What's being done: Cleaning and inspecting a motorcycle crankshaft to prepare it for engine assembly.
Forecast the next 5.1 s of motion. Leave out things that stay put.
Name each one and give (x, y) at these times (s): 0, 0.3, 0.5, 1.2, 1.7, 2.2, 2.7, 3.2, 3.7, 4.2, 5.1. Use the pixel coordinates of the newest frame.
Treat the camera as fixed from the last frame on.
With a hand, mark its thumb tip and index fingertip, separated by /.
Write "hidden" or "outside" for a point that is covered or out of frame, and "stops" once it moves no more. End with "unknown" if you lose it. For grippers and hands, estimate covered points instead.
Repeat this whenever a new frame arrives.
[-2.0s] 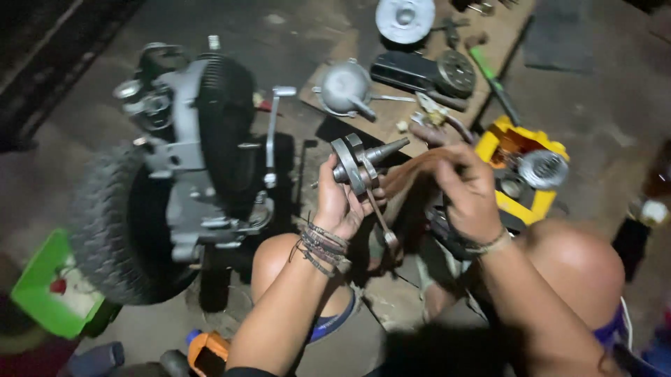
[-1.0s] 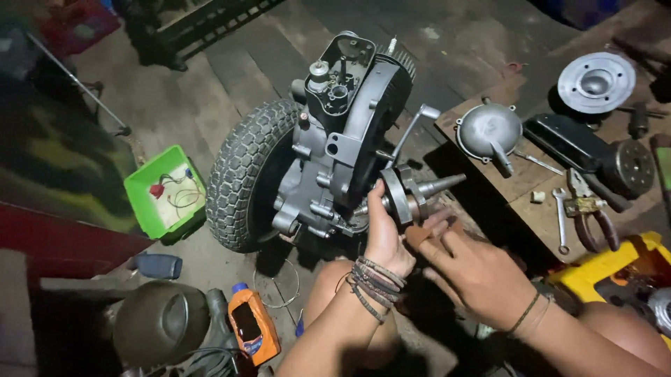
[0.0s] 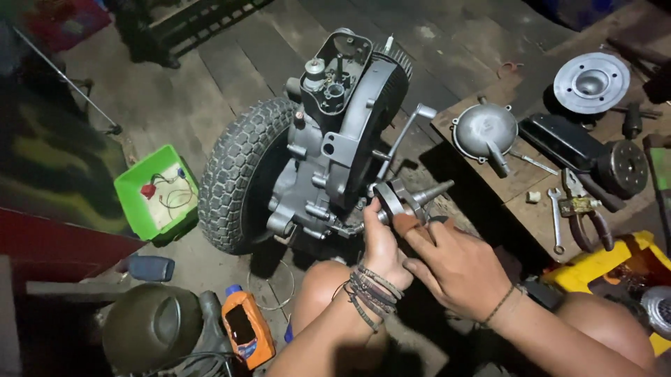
brown cleaning rag: (407, 224) (405, 219) (409, 227) (407, 224) (403, 220) (408, 228) (411, 219) (408, 211) (408, 209) (407, 221) (399, 210)
right hand: (409, 260)/(404, 223) (422, 258)/(409, 223) (425, 263)/(412, 228) (426, 254)/(412, 229) (424, 247)/(410, 221) (428, 255)/(415, 229) (428, 260)/(414, 223) (424, 248)/(407, 218) (423, 247)/(405, 217) (424, 249)/(406, 223) (417, 240)/(398, 215)

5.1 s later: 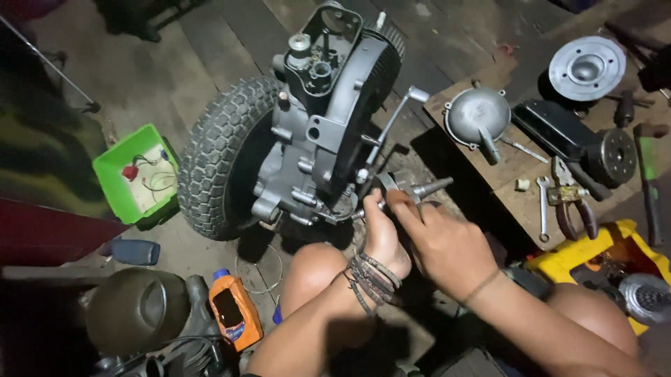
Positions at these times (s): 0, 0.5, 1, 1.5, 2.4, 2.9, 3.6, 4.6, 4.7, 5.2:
steel crankshaft with connecting rod: (396, 196) (389, 192) (382, 190) (379, 187) (378, 190) (396, 194) (397, 192) (390, 194) (390, 190) (382, 188)
brown cleaning rag: (397, 198) (403, 222) (399, 215) (395, 212) (390, 195) (406, 197) (406, 204) (395, 197) (400, 209) (397, 199)
left hand: (374, 181)/(401, 195) (366, 189)/(395, 196) (359, 189)/(394, 196) (359, 183)/(392, 194) (360, 182)/(389, 193) (373, 194)/(409, 200) (376, 190)/(409, 201) (372, 187)/(396, 202) (372, 185)/(396, 199) (365, 189)/(393, 192)
right hand: (415, 229)/(396, 203) (419, 250)/(404, 221) (412, 249)/(401, 217) (413, 248)/(395, 212) (405, 243)/(390, 203) (419, 243)/(405, 195) (421, 239)/(407, 202) (415, 227)/(396, 205) (418, 234)/(400, 213) (414, 242)/(397, 198)

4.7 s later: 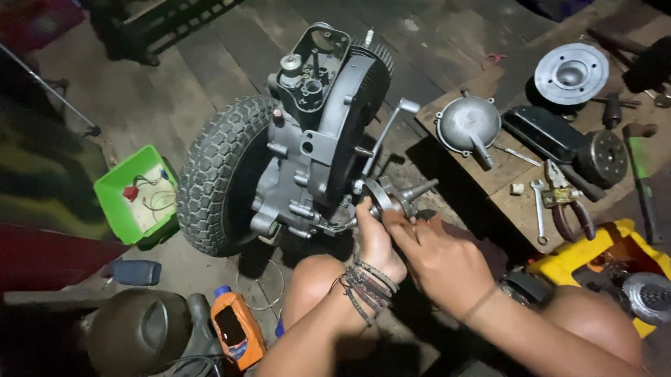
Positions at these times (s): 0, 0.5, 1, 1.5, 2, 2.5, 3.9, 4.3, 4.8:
steel crankshaft with connecting rod: (385, 199) (377, 197) (387, 201) (397, 204) (402, 206) (399, 203) (398, 210) (397, 211) (397, 204)
brown cleaning rag: (394, 218) (391, 207) (400, 200) (411, 212) (412, 213) (401, 200) stops
left hand: (367, 195)/(391, 208) (360, 199)/(387, 201) (367, 200)/(402, 206) (378, 199)/(405, 208) (379, 205)/(412, 215) (375, 200)/(404, 209) (376, 202)/(409, 211) (377, 199)/(406, 214) (381, 187)/(403, 200)
right hand: (413, 242)/(394, 221) (410, 249)/(391, 207) (417, 242)/(401, 199) (424, 254)/(409, 212) (423, 255)/(410, 207) (412, 243)/(401, 197) (422, 245)/(404, 197) (416, 249)/(404, 202) (416, 244)/(405, 201)

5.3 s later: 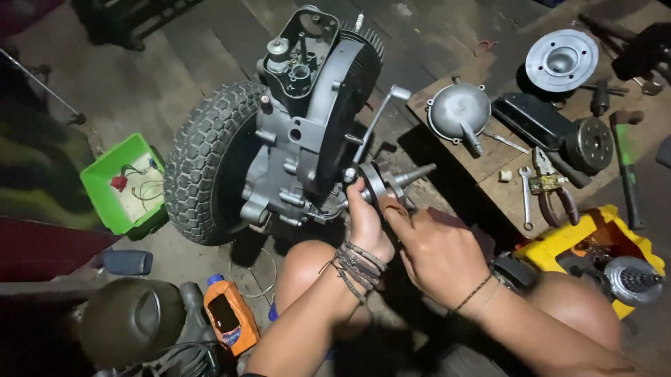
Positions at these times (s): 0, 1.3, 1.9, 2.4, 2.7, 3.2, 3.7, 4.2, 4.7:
steel crankshaft with connecting rod: (380, 186) (370, 184) (369, 184) (384, 188) (385, 186) (387, 186) (392, 191) (390, 200) (385, 198)
brown cleaning rag: (391, 205) (380, 203) (400, 207) (397, 203) (395, 193) (398, 205) (397, 205) (394, 190) (388, 188)
left hand: (360, 176)/(384, 185) (353, 185)/(381, 193) (345, 180)/(373, 185) (361, 189)/(392, 192) (362, 187)/(392, 196) (361, 184)/(389, 184) (363, 181)/(391, 188) (368, 180)/(387, 191) (366, 177)/(390, 188)
right hand: (405, 247)/(388, 209) (400, 235)/(381, 203) (425, 250)/(400, 205) (414, 247)/(396, 198) (413, 244)/(394, 195) (412, 247)/(395, 197) (409, 243)/(395, 194) (408, 237)/(393, 195) (403, 237)/(387, 194)

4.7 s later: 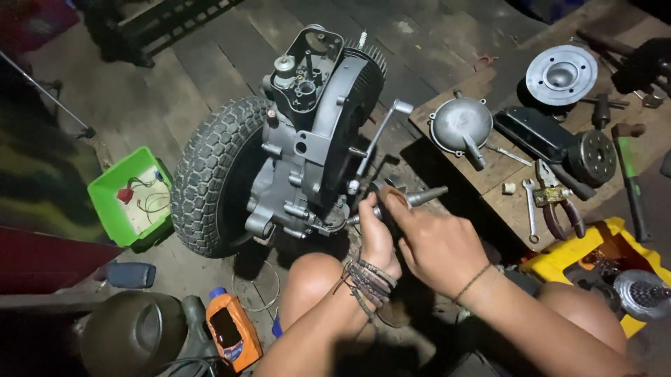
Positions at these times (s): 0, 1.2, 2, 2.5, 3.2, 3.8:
steel crankshaft with connecting rod: (390, 205) (399, 206) (390, 201) (387, 199) stops
brown cleaning rag: (393, 196) (404, 187) (391, 188) (397, 204) (386, 200) (394, 207)
left hand: (371, 185)/(394, 195) (375, 199)/(401, 203) (371, 185)/(396, 197) (366, 193)/(394, 203) (360, 185)/(386, 199) (362, 196)/(394, 200)
right hand: (408, 244)/(392, 202) (421, 233)/(402, 179) (406, 235)/(389, 193) (408, 242)/(395, 194) (404, 248)/(385, 204) (416, 261)/(398, 203)

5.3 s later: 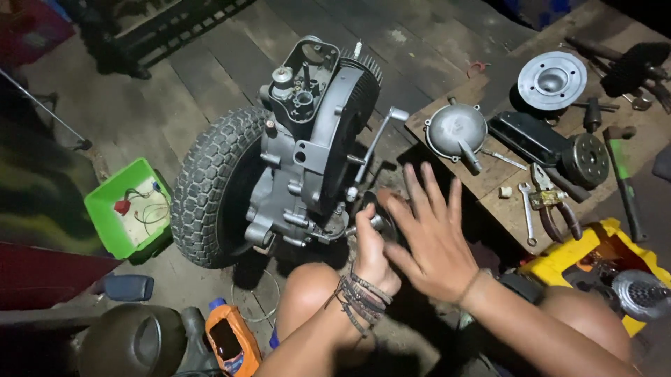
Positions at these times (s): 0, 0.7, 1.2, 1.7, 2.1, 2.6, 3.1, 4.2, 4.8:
steel crankshaft with connecting rod: (386, 215) (390, 209) (386, 200) (383, 199) (381, 196) (387, 199) (389, 202) (384, 199) (377, 198)
brown cleaning rag: (388, 198) (389, 199) (382, 213) (392, 219) (387, 213) (398, 227) (396, 219) (382, 200) (386, 228)
left hand: (367, 208)/(397, 206) (372, 207)/(402, 207) (359, 202)/(384, 207) (362, 208)/(377, 193) (363, 210)/(370, 192) (368, 206)/(380, 185) (372, 210)/(383, 190) (361, 200)/(388, 195) (351, 195)/(381, 200)
right hand: (383, 248)/(385, 196) (388, 254)/(389, 197) (382, 265)/(382, 208) (385, 276)/(388, 211) (385, 265)/(385, 205) (393, 283)/(394, 217) (389, 271)/(394, 207) (375, 248)/(384, 191) (380, 278)/(379, 220)

